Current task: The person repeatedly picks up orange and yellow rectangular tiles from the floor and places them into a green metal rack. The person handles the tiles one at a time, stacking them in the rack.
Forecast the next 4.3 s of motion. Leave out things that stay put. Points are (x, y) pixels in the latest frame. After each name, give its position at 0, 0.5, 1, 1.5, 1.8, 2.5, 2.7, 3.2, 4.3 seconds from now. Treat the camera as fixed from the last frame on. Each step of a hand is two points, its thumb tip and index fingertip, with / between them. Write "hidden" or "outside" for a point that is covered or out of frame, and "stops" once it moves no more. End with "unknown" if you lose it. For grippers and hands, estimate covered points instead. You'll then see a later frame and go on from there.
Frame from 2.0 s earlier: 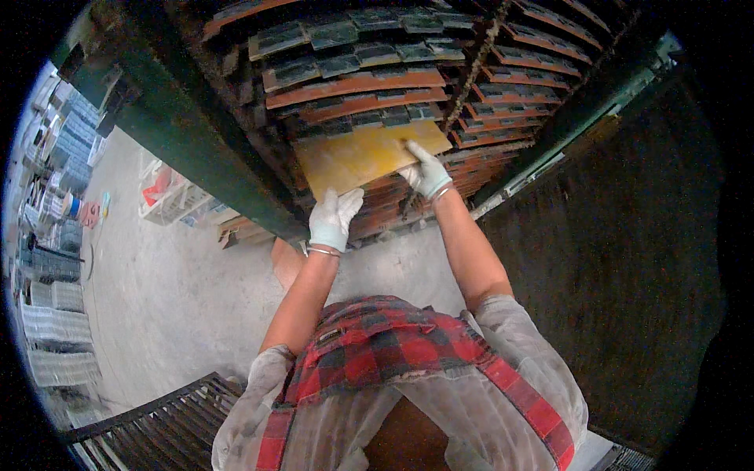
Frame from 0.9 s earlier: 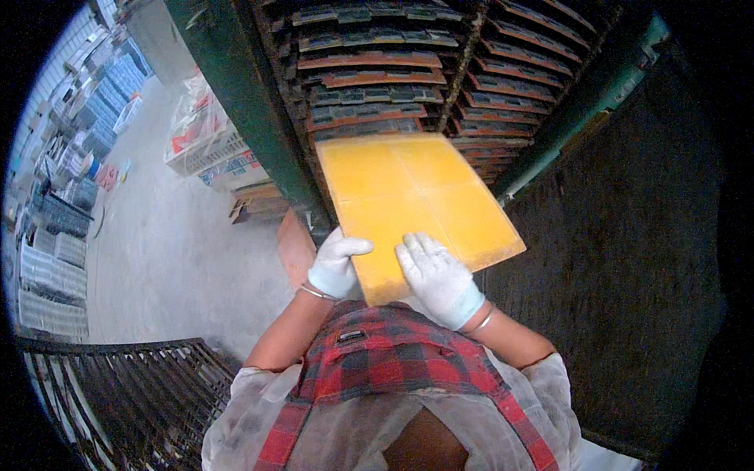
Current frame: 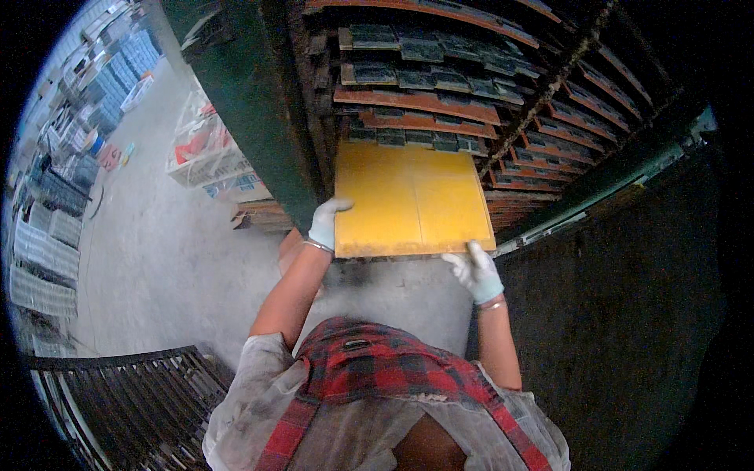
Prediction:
yellow square board: (412, 198) (397, 163) (395, 162) (404, 216) (408, 228) hidden hidden hidden hidden
orange tile mold sheet: hidden hidden hidden hidden hidden (415, 261) (410, 238) (412, 218) (409, 211)
left hand: (347, 203)/(361, 192) (357, 194)/(353, 177) (355, 176)/(349, 163) (349, 205)/(358, 199) (358, 236)/(366, 220) (347, 240)/(361, 228) (346, 222)/(355, 210) (354, 191)/(352, 174) (337, 240)/(360, 229)
right hand: (472, 242)/(463, 236) (438, 161)/(431, 166) (432, 162)/(431, 160) (476, 255)/(458, 240) (465, 216)/(445, 221) (483, 240)/(474, 221) (477, 215)/(467, 196) (467, 188)/(459, 175) (480, 204)/(475, 215)

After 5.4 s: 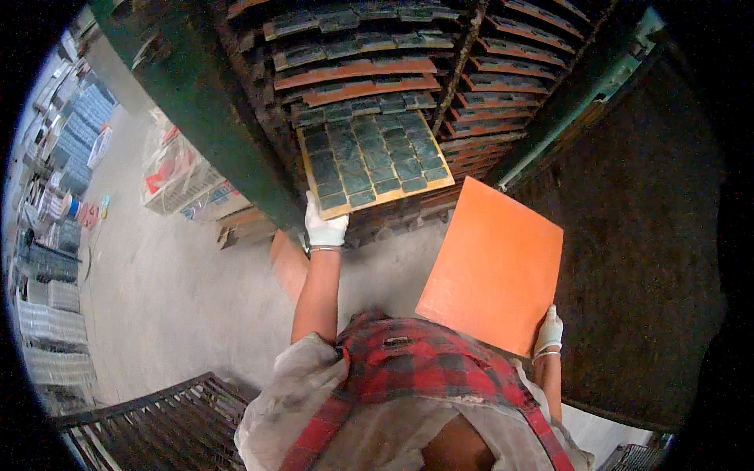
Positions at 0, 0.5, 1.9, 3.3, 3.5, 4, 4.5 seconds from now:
yellow square board: (375, 162) (380, 176) hidden hidden hidden hidden (359, 111)
orange tile mold sheet: (495, 266) (497, 313) (439, 464) hidden hidden hidden hidden
orange herringbone-patterned tray: (289, 265) (289, 265) hidden (308, 268) (300, 268) (296, 315) (380, 244)
left hand: (308, 190)/(321, 180) (316, 193)/(315, 176) (320, 238)/(321, 224) (328, 292)/(336, 289) (309, 293)/(314, 294) (290, 350)/(291, 344) (344, 320)/(344, 299)
right hand: (553, 306)/(539, 310) (538, 359)/(526, 360) (424, 462)/(423, 462) (445, 365)/(448, 366) (442, 365)/(448, 364) (400, 311)/(407, 310) (461, 264)/(448, 273)

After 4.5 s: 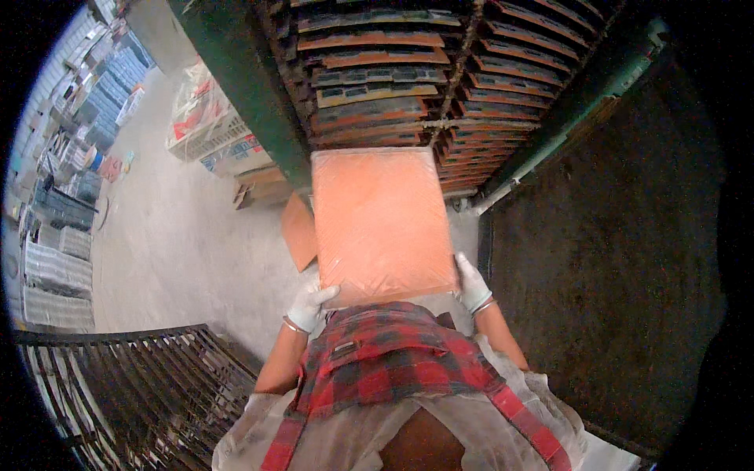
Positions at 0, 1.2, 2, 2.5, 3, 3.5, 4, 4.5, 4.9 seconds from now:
orange herringbone-patterned tray: (382, 224) (376, 128) (368, 123) (371, 129) (392, 167) (396, 170) (408, 154) hidden hidden
orange brick-patterned mold sheet: hidden hidden hidden hidden hidden hidden (407, 84) (389, 179) (387, 165)
left hand: (336, 288)/(340, 269) (324, 156)/(335, 161) (308, 143)/(319, 145) (315, 147)/(323, 151) (337, 222)/(349, 224) (347, 179)/(352, 173) (351, 195)/(348, 173) (333, 165)/(342, 153) (331, 157)/(328, 141)
right hand: (459, 256)/(445, 263) (434, 151)/(428, 159) (421, 116)/(432, 119) (422, 130)/(435, 143) (453, 205)/(459, 211) (443, 160)/(432, 168) (475, 183)/(471, 165) (458, 161)/(441, 149) (444, 144)/(430, 133)

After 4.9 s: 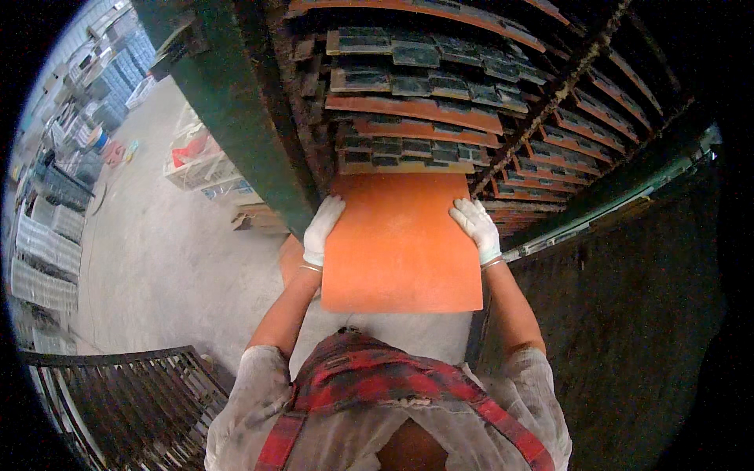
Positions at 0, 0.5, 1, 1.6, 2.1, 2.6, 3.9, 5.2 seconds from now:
orange brick-patterned mold sheet: (402, 241) (403, 240) (398, 234) (393, 200) (393, 197) (389, 196) (392, 199) (396, 403)
left hand: (342, 223)/(342, 204) (350, 286)/(361, 271) (351, 279)/(351, 253) (345, 208)/(346, 195) (342, 202)/(344, 197) (332, 204)/(328, 195) (335, 222)/(332, 203) (367, 397)/(376, 390)
right hand: (466, 224)/(455, 210) (464, 215)/(454, 200) (460, 253)/(456, 260) (456, 185)/(459, 202) (456, 183)/(460, 190) (448, 192)/(454, 186) (465, 191)/(466, 199) (369, 436)/(381, 433)

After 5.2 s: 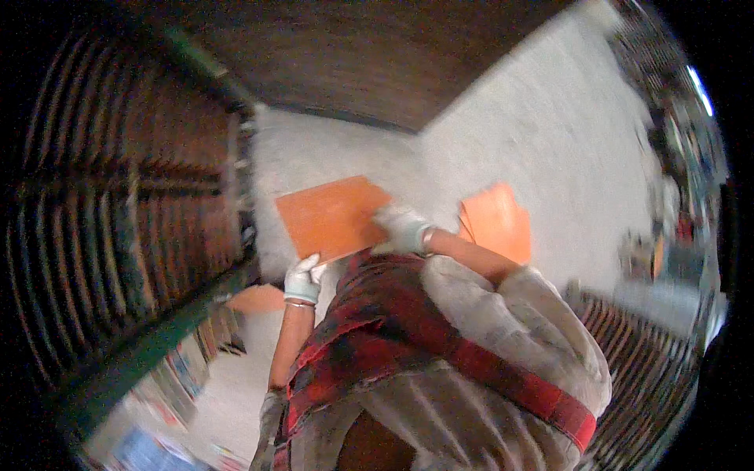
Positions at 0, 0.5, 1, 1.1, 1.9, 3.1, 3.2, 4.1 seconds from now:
orange brick-patterned mold sheet: (333, 218) (416, 241) (489, 252) (489, 252) hidden hidden hidden hidden
large dark metal door: (365, 57) (365, 57) (365, 57) (365, 57) outside outside stops
wheeled metal rack loaded with tile trays: (135, 194) (135, 194) (135, 194) (135, 194) (135, 194) (135, 194) (135, 194) (124, 180)
left hand: (317, 256)/(315, 243) (392, 246)/(383, 236) (335, 294)/(330, 291) (336, 294)/(332, 291) (359, 327)/(356, 326) (347, 304)/(349, 302) (316, 305)/(317, 299) (138, 254)/(133, 232)
right hand: (382, 246)/(383, 229) (438, 263)/(439, 261) (510, 263)/(509, 262) (513, 258)/(513, 258) outside (308, 84)/(313, 81) (270, 110)/(267, 109) (87, 204)/(88, 181)

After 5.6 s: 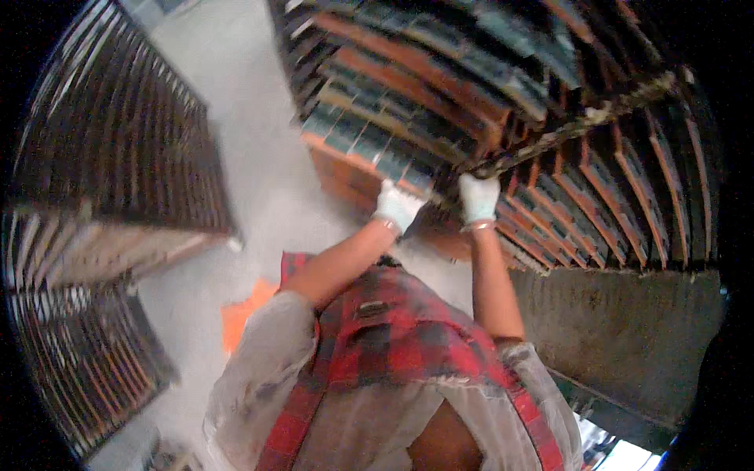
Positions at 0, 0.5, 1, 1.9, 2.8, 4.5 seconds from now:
orange brick-patterned mold sheet: hidden (260, 299) (260, 299) (260, 299) (275, 298) (287, 296)
pile of orange mold sheets: (247, 316) (247, 316) (247, 316) (247, 316) (272, 273) (259, 273)
wheeled metal rack loaded with tile trays: (483, 165) (483, 158) (475, 155) (514, 196) stops
left hand: (393, 174)/(411, 168) (348, 275)/(357, 261) (267, 343)/(272, 336) (238, 353)/(243, 349) (241, 307)/(238, 309) (282, 311)/(272, 313)
right hand: (466, 174)/(471, 171) (477, 151)/(480, 148) (460, 161)/(468, 155) (477, 212)/(492, 198) (349, 276)/(353, 282) (310, 301)/(318, 290)

